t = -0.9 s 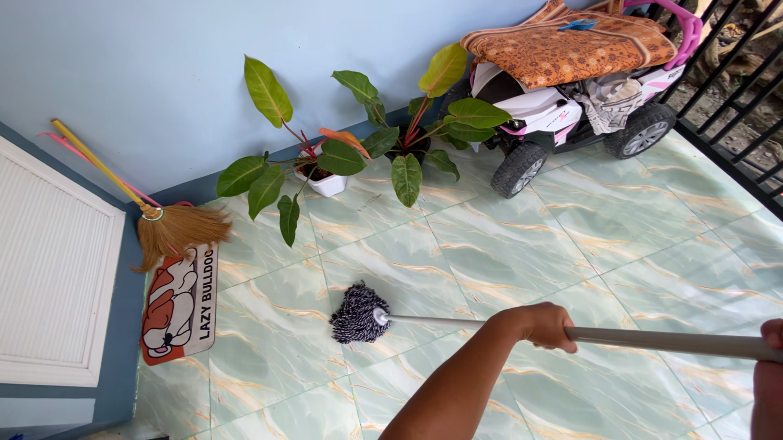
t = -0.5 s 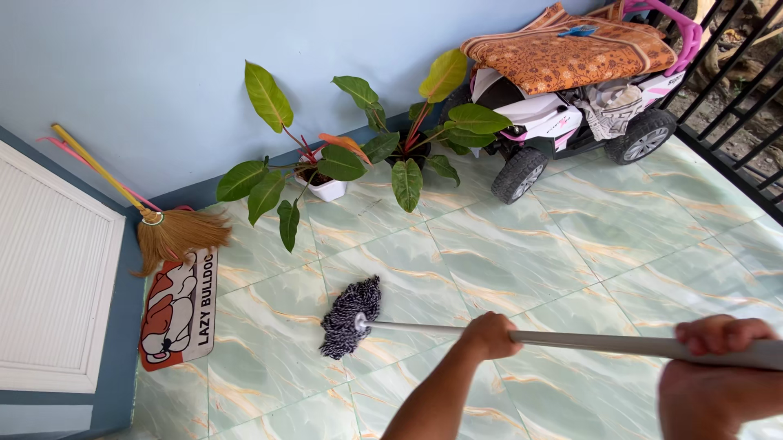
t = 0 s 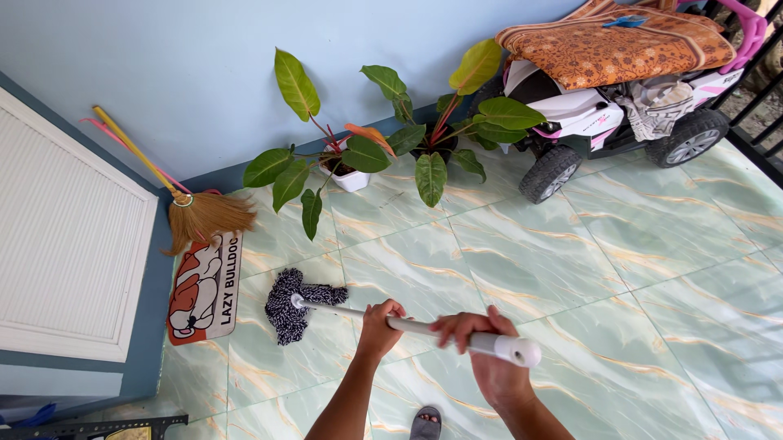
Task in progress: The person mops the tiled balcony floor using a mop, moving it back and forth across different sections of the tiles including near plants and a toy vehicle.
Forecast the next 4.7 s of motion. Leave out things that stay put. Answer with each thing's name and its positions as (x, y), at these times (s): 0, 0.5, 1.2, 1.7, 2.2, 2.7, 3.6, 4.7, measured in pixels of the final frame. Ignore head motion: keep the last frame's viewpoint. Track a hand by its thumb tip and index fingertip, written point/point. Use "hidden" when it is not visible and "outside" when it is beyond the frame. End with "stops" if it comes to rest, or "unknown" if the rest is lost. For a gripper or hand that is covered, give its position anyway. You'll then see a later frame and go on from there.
string mop with gray handle: (357, 314) (456, 314) (627, 310) (497, 221) (435, 183) (524, 169) (560, 156) (600, 197)
left hand: (409, 321)/(402, 316) (498, 336)/(489, 339) (681, 359)/(667, 359) (539, 259)/(531, 257) (463, 221)/(461, 222) (551, 221)/(547, 221) (587, 212)/(569, 196) (646, 250)/(629, 250)
right hand: (498, 307)/(469, 348) (666, 376)/(648, 427) outside (711, 242)/(663, 277) (557, 176)/(536, 210) (655, 195)/(620, 234) (639, 203)/(599, 225) outside/(744, 299)

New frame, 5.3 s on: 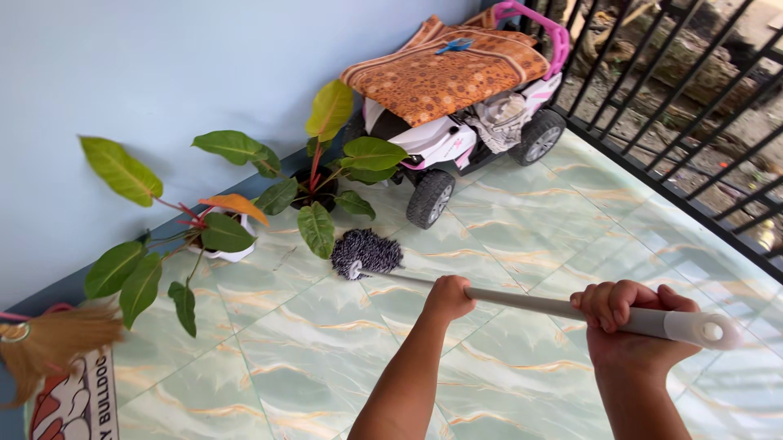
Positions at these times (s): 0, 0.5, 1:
string mop with gray handle: (422, 282) (384, 375) (522, 317)
left hand: (470, 295)/(465, 297) (432, 362)/(424, 370) (572, 330)/(559, 333)
right hand: (666, 293)/(626, 327) (604, 326)/(593, 367) outside

